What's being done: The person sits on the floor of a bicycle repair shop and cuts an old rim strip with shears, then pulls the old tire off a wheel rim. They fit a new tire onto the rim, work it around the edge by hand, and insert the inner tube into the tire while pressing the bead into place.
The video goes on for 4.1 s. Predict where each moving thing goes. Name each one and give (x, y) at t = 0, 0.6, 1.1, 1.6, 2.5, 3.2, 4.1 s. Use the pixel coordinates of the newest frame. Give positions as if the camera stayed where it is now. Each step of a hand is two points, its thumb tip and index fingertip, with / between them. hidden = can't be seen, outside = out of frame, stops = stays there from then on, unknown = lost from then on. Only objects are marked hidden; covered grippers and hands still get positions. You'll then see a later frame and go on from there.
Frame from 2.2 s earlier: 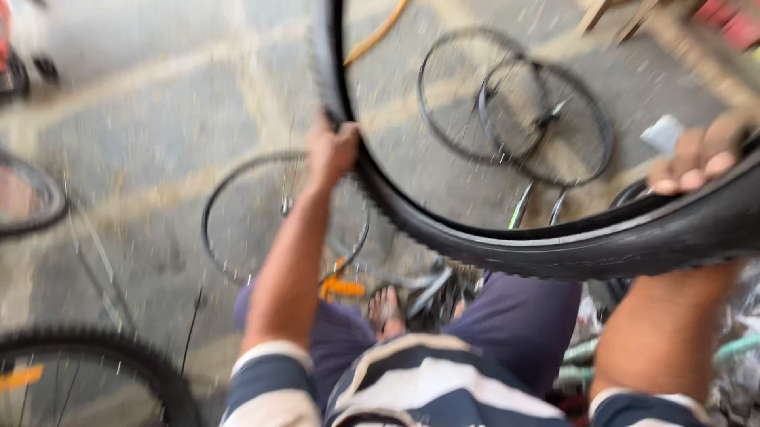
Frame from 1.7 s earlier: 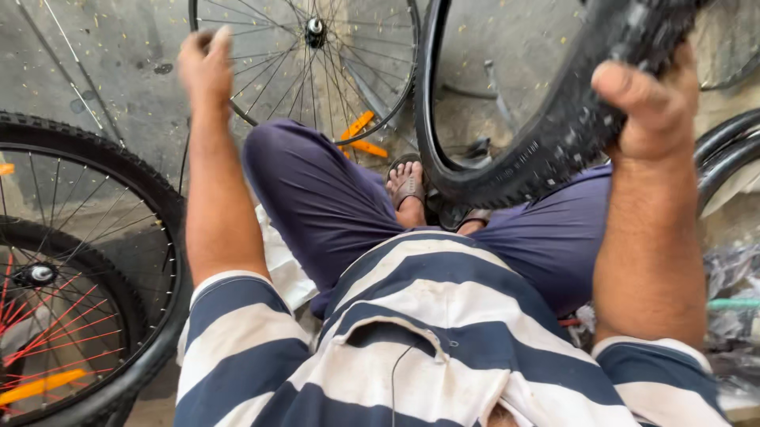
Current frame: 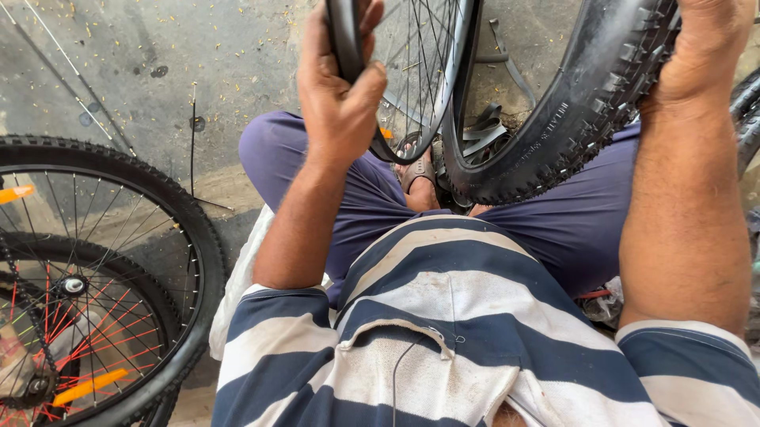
black knobby bicycle tire: (570, 113) (599, 144) (598, 162) (601, 145) outside outside outside
black spoked wheel rim: (404, 65) (472, 106) (520, 119) (502, 102) outside outside outside
left hand: (375, 64)/(345, 4) (521, 41)/(504, 43) (597, 71)/(594, 67) (607, 55)/(620, 44) (518, 200)/(506, 74) (499, 193)/(473, 71) (479, 216)/(462, 97)
right hand: (706, 7)/outside (708, 78)/(637, 63) (699, 102)/(653, 66) (684, 91)/(684, 43) outside outside outside

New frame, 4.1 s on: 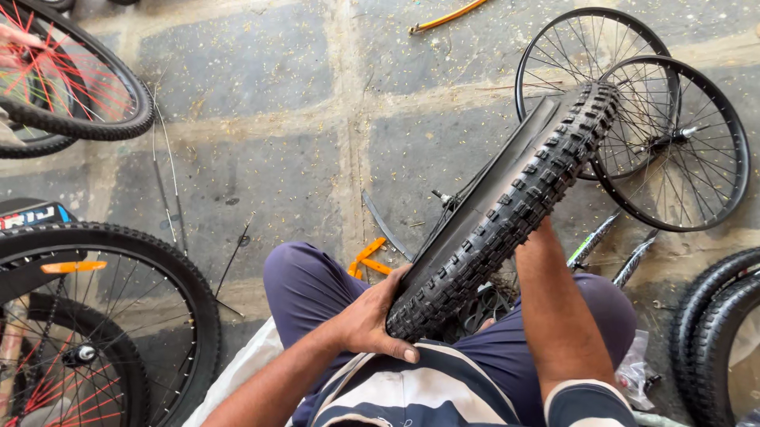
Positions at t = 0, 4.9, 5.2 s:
black knobby bicycle tire: (511, 213) (487, 168) (473, 187)
black spoked wheel rim: (469, 202) (484, 157) (469, 170)
left hand: (413, 361)/(417, 267) (447, 128)/(433, 120) (411, 157)/(398, 139)
right hand: (531, 152)/(515, 141) (464, 320)/(461, 301) (482, 311)/(489, 298)

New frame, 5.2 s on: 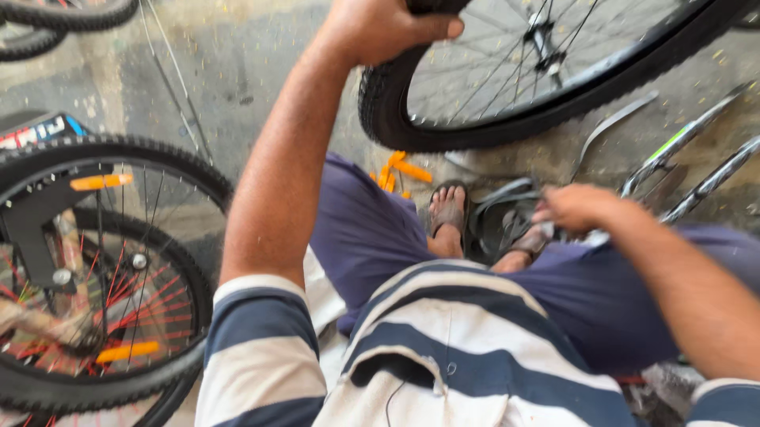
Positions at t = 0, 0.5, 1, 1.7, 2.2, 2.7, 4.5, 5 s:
black knobby bicycle tire: (546, 71) (547, 74) (547, 77) (540, 60) (551, 83) (570, 96) (565, 71) (573, 77)
black spoked wheel rim: (544, 45) (547, 46) (550, 46) (551, 37) (573, 53) (580, 77) (564, 56) (584, 59)
red-handled metal tire lever: hidden (574, 187) (470, 126) (469, 76) (405, 157) (494, 118) (454, 96) (443, 111)
right hand: (530, 220)/(539, 205) (599, 184)/(600, 161) (481, 147)/(474, 147) (466, 86)/(468, 73) (415, 118)/(415, 124) (479, 121)/(470, 111) (457, 104)/(452, 101) (431, 106)/(436, 115)

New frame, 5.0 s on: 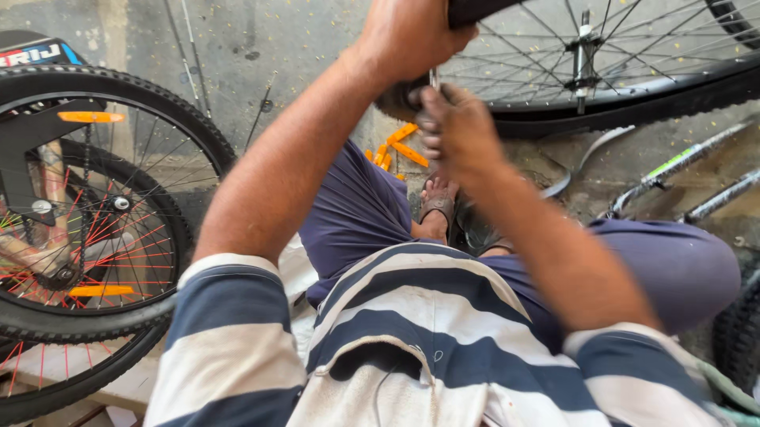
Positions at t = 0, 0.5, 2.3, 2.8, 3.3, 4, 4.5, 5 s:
black knobby bicycle tire: (570, 77) (590, 91) (620, 66) (633, 70) (623, 83) (626, 84) (616, 129) (620, 106)
black spoked wheel rim: (583, 59) (593, 65) (614, 80) (594, 108) (590, 115) (609, 121) (589, 156) (590, 144)
red-handled metal tire lever: (433, 93) (473, 89) (505, 89) (436, 115) (406, 138) (496, 95) (499, 106) (501, 116)
left hand: (474, 40)/(454, 11) (485, 35)/(472, 9) (485, 68)/outside (506, 65)/outside (508, 110)/(548, 9) (487, 74)/outside (495, 108)/(528, 34) (489, 88)/(508, 23)
right hand: (422, 86)/(426, 96) (465, 96)/(456, 82) (504, 98)/(505, 93) (451, 87)/(439, 102) (393, 149)/(404, 144) (483, 106)/(483, 112) (454, 95)/(440, 104) (495, 122)/(489, 113)

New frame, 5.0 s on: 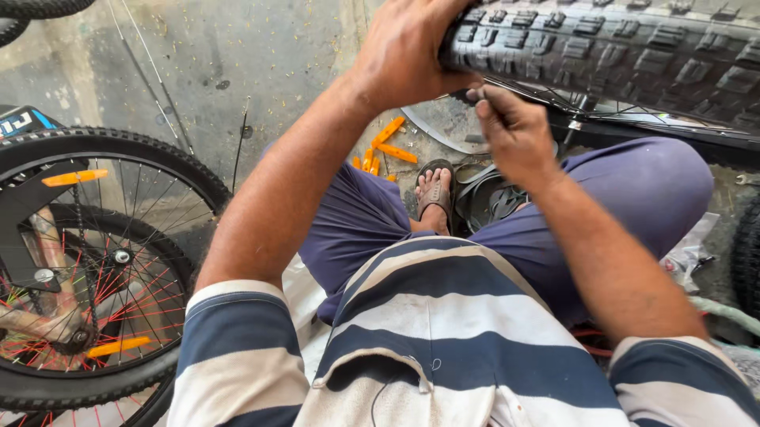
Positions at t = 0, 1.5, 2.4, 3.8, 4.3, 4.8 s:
black knobby bicycle tire: (606, 65) (617, 44) (583, 60) (594, 61) (595, 76) (589, 82)
black spoked wheel rim: (582, 109) (596, 70) (572, 102) (577, 101) (567, 117) (556, 119)
red-handled metal tire lever: (484, 97) (502, 70) (437, 124) (454, 122) (388, 93) (378, 86)
left hand: (467, 72)/(475, 3) (501, 44)/outside (499, 69)/(506, 3) (514, 62)/(514, 5) (502, 84)/(499, 23) (479, 102)/(494, 34)
right hand: (480, 105)/(472, 96) (503, 83)/(496, 74) (422, 93)/(425, 90) (442, 130)/(441, 140) (353, 97)/(361, 81) (338, 99)/(338, 102)

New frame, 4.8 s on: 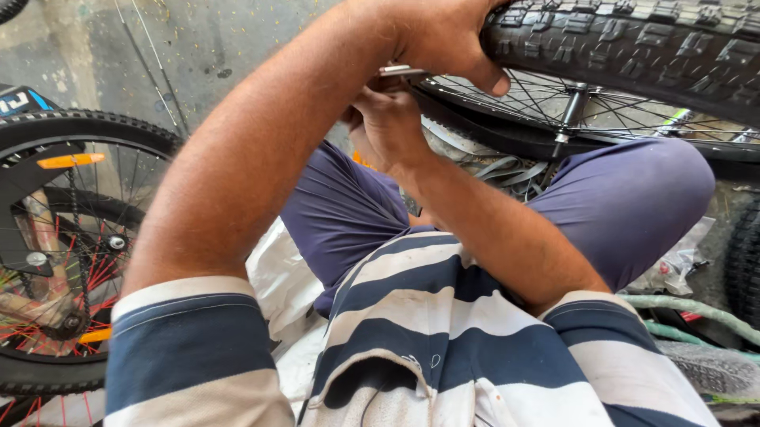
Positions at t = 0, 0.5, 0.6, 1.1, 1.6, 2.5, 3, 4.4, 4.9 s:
black knobby bicycle tire: (612, 71) (584, 54) (576, 57) (598, 59) (594, 51) (570, 73) (560, 82) hidden (470, 150)
black spoked wheel rim: (575, 109) (576, 90) (579, 90) (605, 83) (597, 94) (588, 92) (584, 92) hidden (485, 109)
red-handled metal tire lever: (392, 72) (462, 123) (499, 106) (516, 91) (458, 118) (428, 140) (468, 93) hidden hidden
left hand: (497, 89)/(514, 21) (475, 73)/outside (473, 73)/outside (487, 81)/(471, 3) (510, 55)/(488, 5) unknown
right hand: (350, 83)/(350, 88) (467, 147)/(470, 129) (497, 127)/(494, 118) (518, 102)/(522, 94) (457, 128)/(449, 136) (418, 157)/(416, 145) (466, 93)/(471, 94) (453, 184)/(460, 173) (460, 198)/(484, 152)

